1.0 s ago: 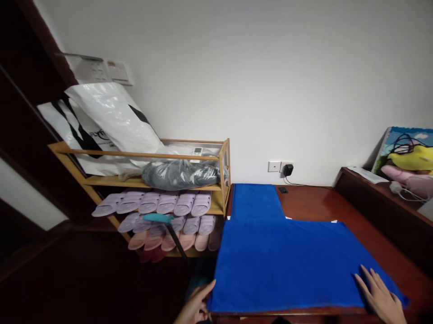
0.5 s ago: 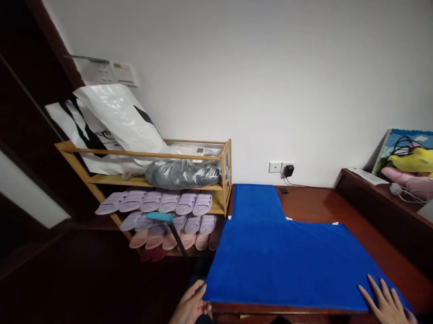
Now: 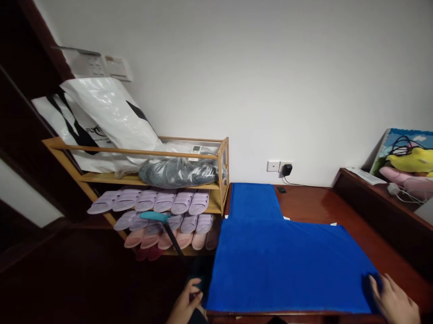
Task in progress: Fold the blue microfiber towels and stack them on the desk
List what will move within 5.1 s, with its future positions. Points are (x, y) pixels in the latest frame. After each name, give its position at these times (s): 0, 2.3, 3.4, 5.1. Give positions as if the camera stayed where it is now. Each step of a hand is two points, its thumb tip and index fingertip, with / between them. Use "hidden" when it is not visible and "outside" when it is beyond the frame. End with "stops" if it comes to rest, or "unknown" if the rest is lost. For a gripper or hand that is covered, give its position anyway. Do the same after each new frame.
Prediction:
blue microfiber towel: (292, 266) (301, 271) (297, 268) (298, 268)
left hand: (206, 290)/(202, 283) (235, 300)/(238, 276) (245, 270)/(244, 250) (281, 227)/(284, 226)

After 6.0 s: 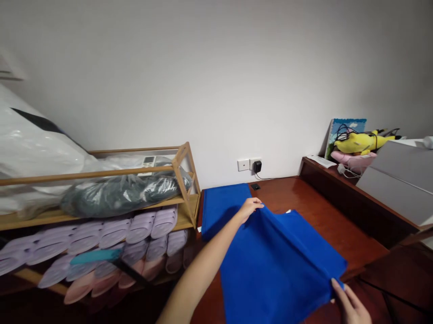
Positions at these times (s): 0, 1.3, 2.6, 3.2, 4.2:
blue microfiber towel: (277, 265) (232, 282) outside (231, 290) (230, 275)
left hand: (265, 207)/(263, 207) (156, 244)/(163, 235) outside (195, 230)/(187, 234) (217, 236)/(216, 223)

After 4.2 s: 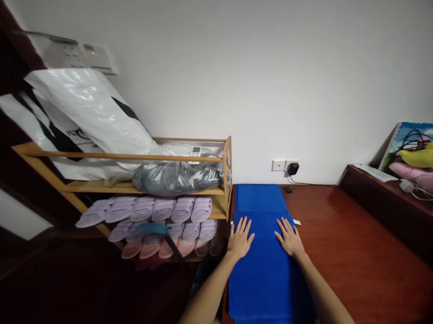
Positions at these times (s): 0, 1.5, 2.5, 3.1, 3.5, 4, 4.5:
blue microfiber towel: (265, 274) (272, 307) (270, 298) outside outside outside (283, 278)
stack of folded blue towels: (260, 200) (275, 246) hidden hidden hidden hidden hidden
left hand: (253, 232)/(251, 218) (251, 299)/(254, 274) (240, 270)/(237, 262) (222, 322)/(217, 317) (219, 323)/(211, 310) (219, 274)/(212, 281) (245, 213)/(240, 220)
right hand: (275, 232)/(277, 220) (290, 290)/(291, 269) (307, 272)/(309, 271) (375, 314)/(373, 323) outside/(408, 295) (426, 292)/(422, 310) (330, 220)/(328, 233)

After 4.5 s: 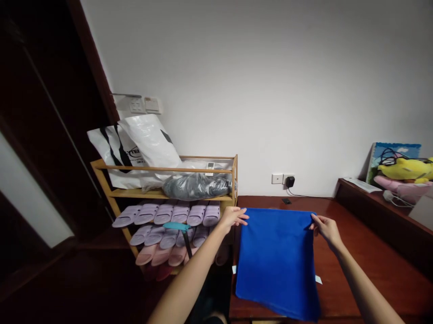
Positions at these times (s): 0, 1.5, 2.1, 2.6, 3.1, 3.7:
left hand: (248, 208)/(245, 214) (264, 229)/(265, 219) (254, 231)/(252, 222) (254, 271)/(255, 253) (237, 289)/(241, 275) (238, 292)/(240, 274)
right hand: (311, 214)/(312, 226) (267, 229)/(268, 221) (287, 234)/(293, 227) (273, 261)/(276, 247) (287, 277)/(288, 261) (291, 280)/(291, 263)

